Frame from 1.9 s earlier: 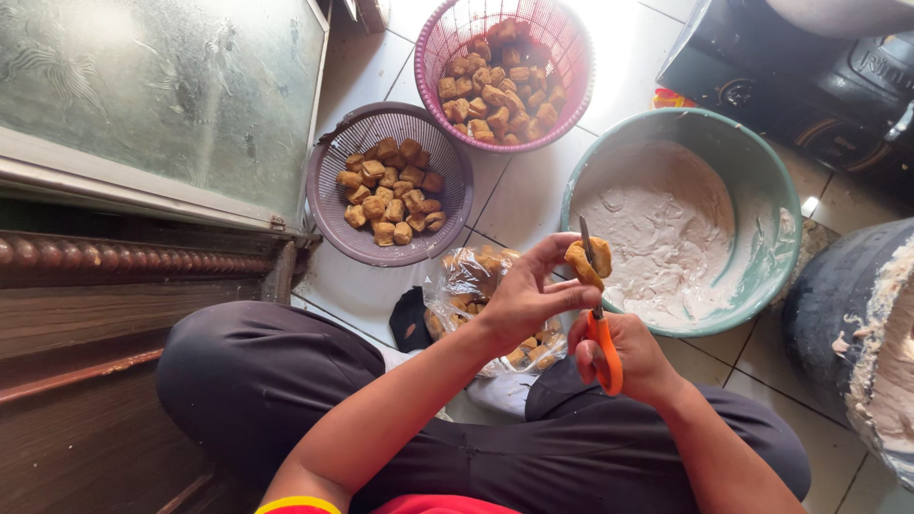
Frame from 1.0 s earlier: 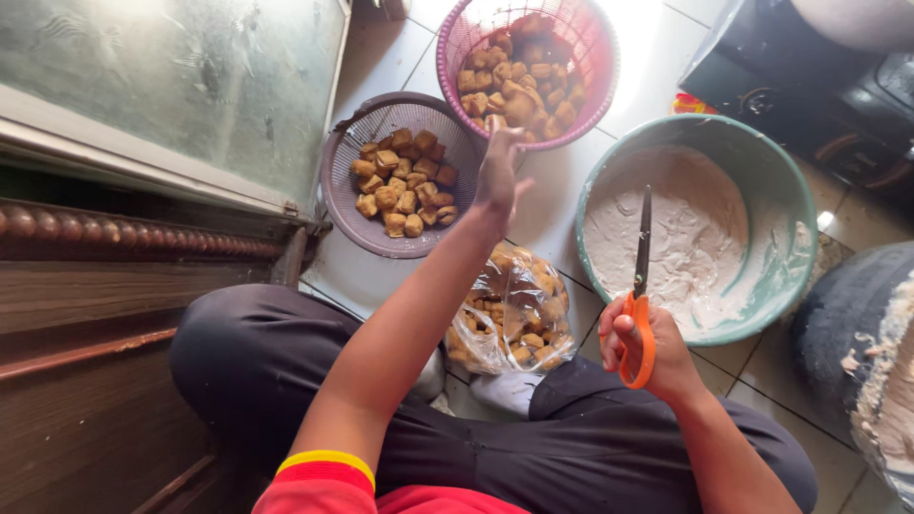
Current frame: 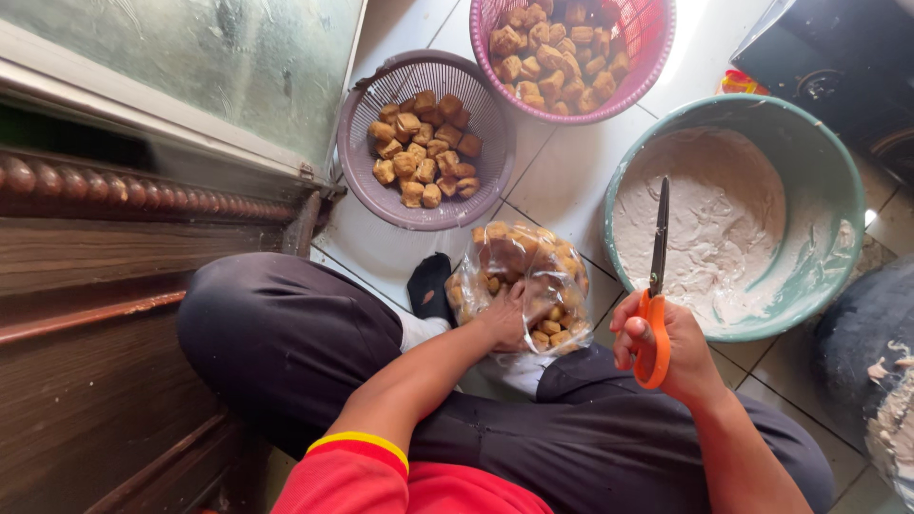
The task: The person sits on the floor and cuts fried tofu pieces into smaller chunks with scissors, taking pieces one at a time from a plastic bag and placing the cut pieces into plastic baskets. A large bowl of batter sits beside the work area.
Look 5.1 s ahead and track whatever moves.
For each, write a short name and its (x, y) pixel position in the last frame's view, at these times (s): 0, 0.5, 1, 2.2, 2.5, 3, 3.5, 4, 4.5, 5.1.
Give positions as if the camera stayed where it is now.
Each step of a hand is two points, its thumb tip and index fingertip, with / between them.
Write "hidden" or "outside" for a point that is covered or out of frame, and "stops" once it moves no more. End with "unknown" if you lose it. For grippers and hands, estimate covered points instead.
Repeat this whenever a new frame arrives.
orange-handled scissors: (654, 297) (661, 296) (653, 309) (666, 325) (666, 322) (670, 316) (660, 294) (638, 317) (651, 326) (688, 290)
fried tofu piece: hidden hidden (621, 199) (644, 201) (674, 262) (670, 251) (445, 160) hidden hidden hidden
fried tofu piece: hidden hidden hidden (595, 225) (622, 266) (543, 229) (494, 207) (588, 182) (641, 254) hidden
left hand: (540, 350)/(554, 301) (513, 319)/(533, 298) (611, 203)/(629, 198) (636, 207)/(648, 202) (668, 278)/(677, 258) (632, 258)/(667, 232) (493, 175)/(499, 176) (577, 184)/(593, 157) (631, 265)/(642, 200) outside
right hand: (634, 321)/(621, 327) (641, 319)/(627, 326) (660, 344)/(613, 336) (712, 378)/(615, 367) (641, 358)/(635, 363) (662, 349)/(629, 349) (643, 319)/(624, 328) (654, 360)/(590, 346) (662, 368)/(611, 355) (659, 304)/(655, 293)

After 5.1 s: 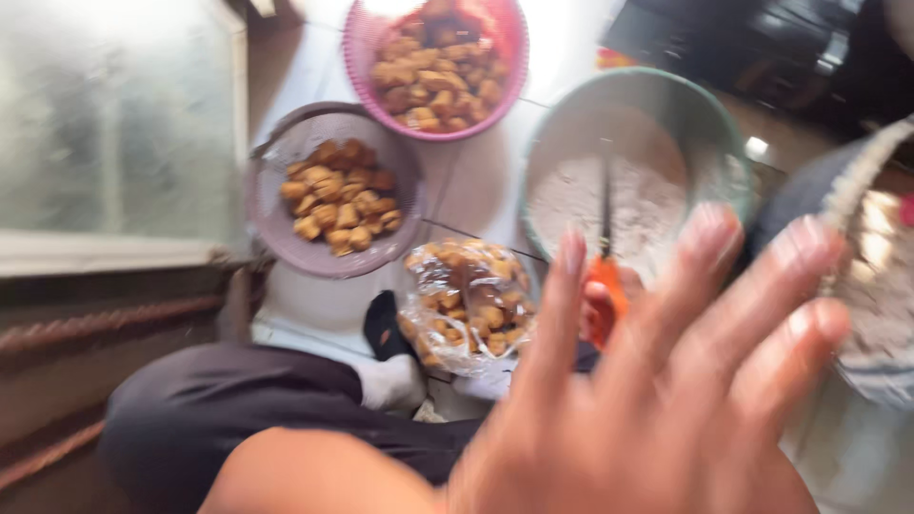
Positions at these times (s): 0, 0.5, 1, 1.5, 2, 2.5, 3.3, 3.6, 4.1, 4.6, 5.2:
orange-handled scissors: (604, 260) (639, 230) (625, 236) (629, 216) (591, 249) (598, 256) (589, 275) (594, 259) (574, 283) (607, 254) (640, 240)
fried tofu piece: hidden hidden hidden hidden (542, 268) (541, 229) (540, 226) (475, 101) hidden hidden hidden
fried tofu piece: hidden hidden hidden hidden (524, 274) (509, 241) (507, 242) (505, 217) (502, 166) (521, 180) (577, 236)
left hand: (753, 341)/(793, 237) (582, 308)/(574, 257) (491, 365)/(497, 327) (474, 329)/(489, 295) (540, 288)/(556, 257) (534, 233)/(545, 225) (525, 229)/(538, 229) (496, 137)/(503, 125) (487, 162)/(517, 145) (524, 174)/(535, 168) (576, 229)/(585, 217)
right hand: (581, 282)/(578, 271) (597, 266)/(592, 244) (595, 271)/(592, 239) (608, 267)/(606, 230) (563, 289)/(579, 261) (582, 293)/(572, 274) (597, 320)/(566, 300) (595, 306)/(574, 291) (628, 323)/(546, 313) (598, 296)/(582, 288) (617, 272)/(599, 265)

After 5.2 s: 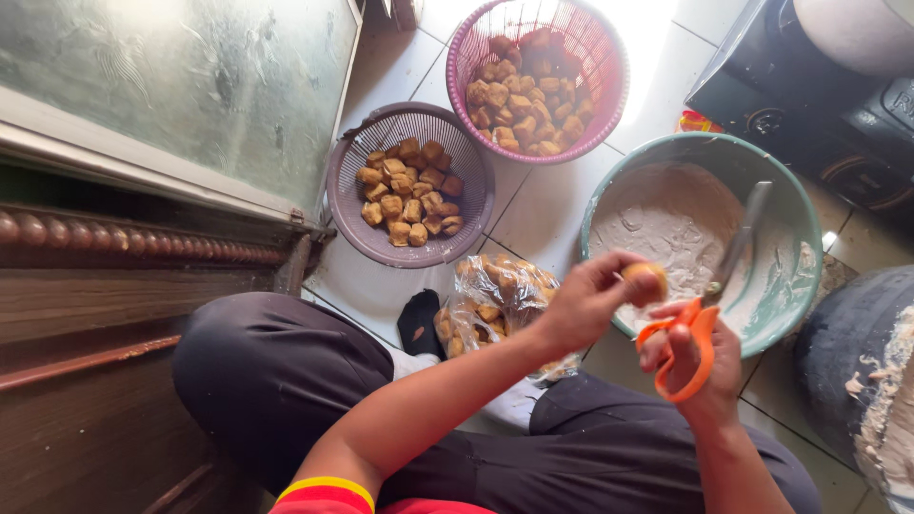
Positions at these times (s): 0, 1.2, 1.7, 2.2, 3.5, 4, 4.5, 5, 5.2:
orange-handled scissors: (707, 300) (688, 310) (669, 313) (658, 312) (649, 344) (654, 334) (626, 321) stops
fried tofu piece: hidden hidden hidden hidden (649, 288) (648, 278) (509, 240) hidden hidden
left hand: (647, 274)/(656, 265) (517, 300)/(510, 296) (495, 315)/(497, 312) (492, 339)/(500, 333) (644, 304)/(660, 278) (627, 274)/(643, 251) (508, 240)/(499, 242) (528, 321)/(521, 326) (481, 355)/(484, 347)
right hand: (677, 326)/(656, 315) (670, 342)/(646, 336) (645, 342)/(631, 339) (635, 341)/(622, 340) (634, 381)/(608, 374) (636, 365)/(609, 357) (605, 348)/(593, 348) stops

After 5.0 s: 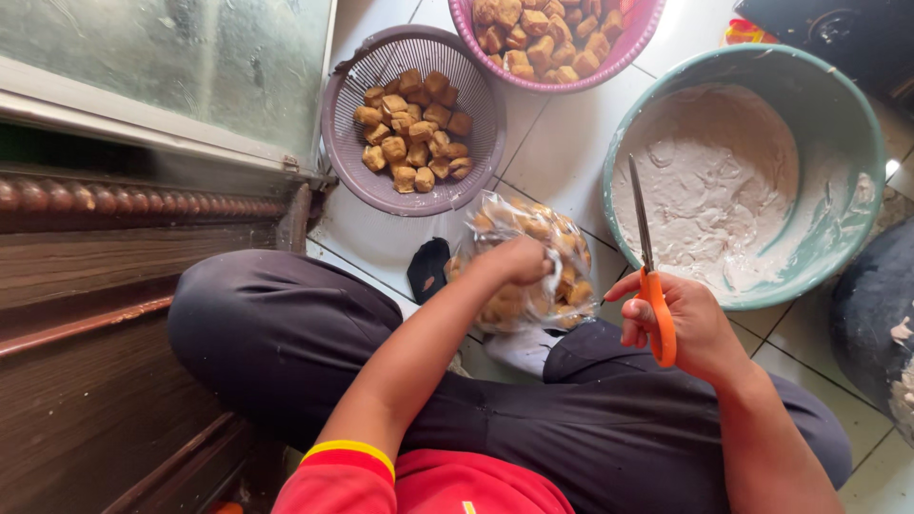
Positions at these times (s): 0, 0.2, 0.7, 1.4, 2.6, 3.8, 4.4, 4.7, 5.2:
orange-handled scissors: (650, 273) (653, 274) (542, 296) (645, 267) (693, 265) (634, 296) (639, 286) (627, 269) (682, 258)
fried tofu piece: hidden hidden hidden hidden (574, 242) (629, 243) (621, 229) (445, 135) hidden
fried tofu piece: hidden hidden hidden hidden hidden hidden (565, 280) (503, 216) (600, 236)
left hand: (543, 267)/(536, 272) (494, 302)/(497, 294) (497, 329)/(499, 327) (486, 297)/(487, 293) (566, 261)/(576, 242) (633, 277)/(650, 226) (583, 240)/(601, 201) (508, 169)/(482, 167) (597, 240)/(605, 224)
right hand: (625, 302)/(611, 299) (625, 302)/(616, 298) (545, 333)/(561, 302) (608, 296)/(633, 294) (646, 297)/(642, 271) (611, 331)/(599, 328) (618, 321)/(597, 322) (594, 298)/(594, 299) (650, 284)/(623, 277)

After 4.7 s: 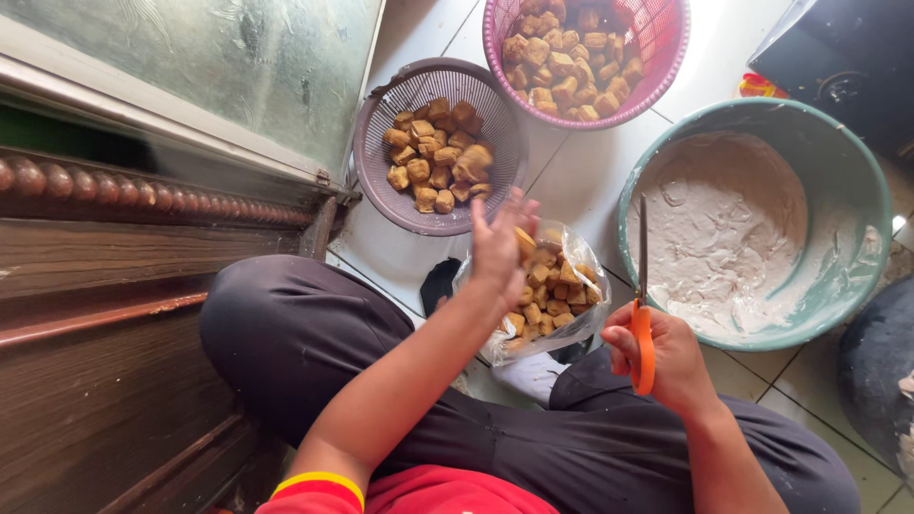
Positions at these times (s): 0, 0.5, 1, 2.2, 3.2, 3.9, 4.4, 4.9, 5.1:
orange-handled scissors: (640, 303) (696, 296) (636, 346) (615, 314) (610, 316) (604, 320) (603, 320) (613, 316) (619, 314)
fried tofu piece: (523, 243) (617, 268) (593, 226) (578, 266) (494, 241) (509, 233) (489, 178) hidden hidden
left hand: (531, 199)/(504, 195) (614, 272)/(622, 258) (589, 239)/(602, 228) (575, 255)/(577, 253) (491, 238)/(485, 241) (499, 234)/(500, 233) (473, 198)/(477, 192) (537, 286)/(548, 259) (521, 281)/(527, 264)
right hand: (607, 329)/(606, 329) (663, 319)/(637, 310) (668, 404)/(587, 382) (597, 344)/(593, 351) (591, 351)/(594, 349) (586, 355)/(593, 350) (585, 356)/(593, 350) (594, 354)/(600, 346) (598, 351)/(603, 344)

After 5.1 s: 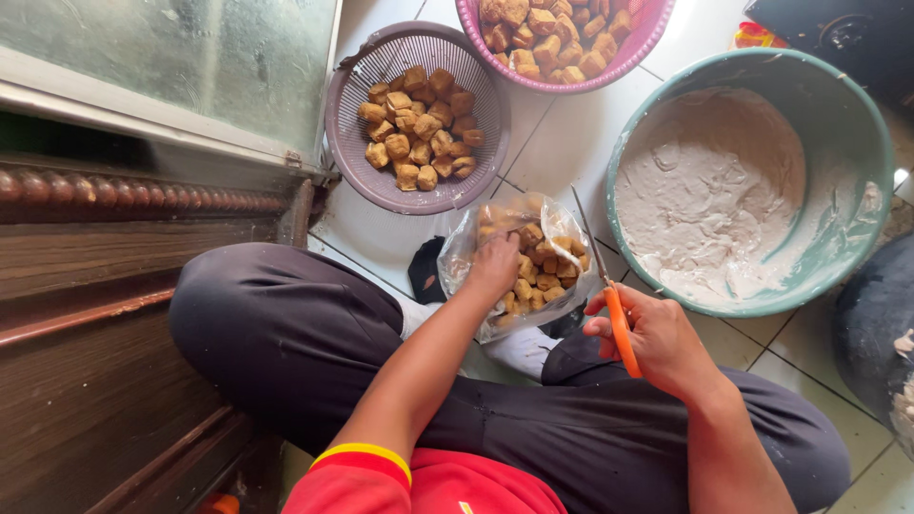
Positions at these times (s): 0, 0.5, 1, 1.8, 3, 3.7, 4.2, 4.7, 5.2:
orange-handled scissors: (608, 286) (624, 297) (620, 310) (682, 281) (683, 263) (658, 296) (669, 296) (681, 280) (680, 270)
fried tofu piece: hidden (550, 192) (592, 201) hidden hidden hidden hidden hidden hidden
fried tofu piece: hidden hidden hidden hidden hidden (643, 144) (688, 235) (688, 208) (445, 136)
left hand: (511, 255)/(516, 237) (548, 206)/(554, 193) (584, 203)/(608, 192) (546, 252)/(552, 238) (549, 239)/(554, 228) (626, 145)/(650, 141) (680, 254)/(698, 220) (647, 203)/(658, 186) (472, 134)/(446, 132)
right hand: (588, 325)/(593, 316) (627, 342)/(583, 323) (644, 356)/(578, 340) (663, 324)/(635, 314) (660, 296)/(636, 296) (723, 356)/(599, 330) (640, 333)/(617, 334) (653, 307)/(626, 309) (650, 293)/(627, 301)

